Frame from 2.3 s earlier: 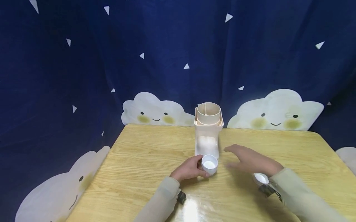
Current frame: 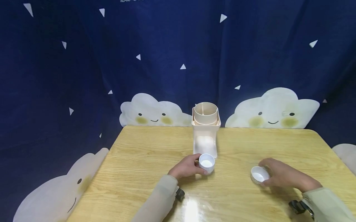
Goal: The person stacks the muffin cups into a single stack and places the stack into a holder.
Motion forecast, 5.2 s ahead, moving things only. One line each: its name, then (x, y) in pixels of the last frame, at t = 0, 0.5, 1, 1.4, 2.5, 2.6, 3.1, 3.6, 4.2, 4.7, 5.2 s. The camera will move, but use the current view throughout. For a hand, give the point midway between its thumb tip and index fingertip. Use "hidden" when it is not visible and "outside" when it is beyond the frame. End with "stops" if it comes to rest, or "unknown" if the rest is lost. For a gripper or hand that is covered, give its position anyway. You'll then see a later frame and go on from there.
single white muffin cup: (259, 175) (258, 173) (256, 170) (253, 167) (234, 159) (232, 159) (224, 155) (213, 154) (206, 158) (206, 160) (206, 161)
right hand: (262, 175) (260, 173) (257, 171) (256, 168) (236, 158) (234, 158) (226, 154) (216, 154) (210, 158) stops

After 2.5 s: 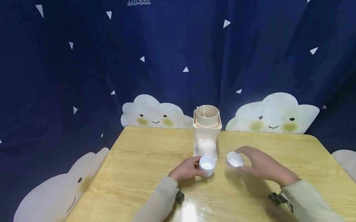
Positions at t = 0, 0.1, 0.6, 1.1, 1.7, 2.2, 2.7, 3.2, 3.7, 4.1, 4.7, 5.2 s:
stack of white muffin cups: (207, 166) (207, 166) (207, 166) (206, 166) (206, 168) (207, 168) (207, 167) (207, 166) (207, 164) (206, 164) (202, 162) (198, 165)
single white muffin cup: (235, 161) (233, 161) (225, 157) (214, 156) (207, 160) (207, 162) (207, 163) hidden hidden hidden hidden hidden
left hand: (209, 169) (209, 169) (209, 169) (209, 169) (209, 168) (209, 168) (209, 169) (209, 169) (209, 167) (209, 168) (205, 166) (200, 169)
right hand: (237, 160) (235, 160) (227, 157) (217, 156) (211, 160) (210, 162) (210, 161) (214, 160) (224, 162) (225, 165) (221, 164) (205, 154)

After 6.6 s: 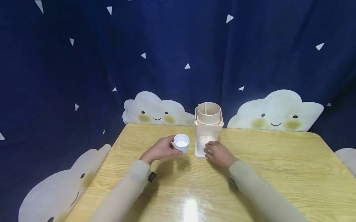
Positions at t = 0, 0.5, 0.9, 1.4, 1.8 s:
stack of white muffin cups: (181, 144) (178, 129) (175, 113) (180, 100) (194, 91)
left hand: (184, 148) (181, 131) (179, 115) (181, 98) (196, 87)

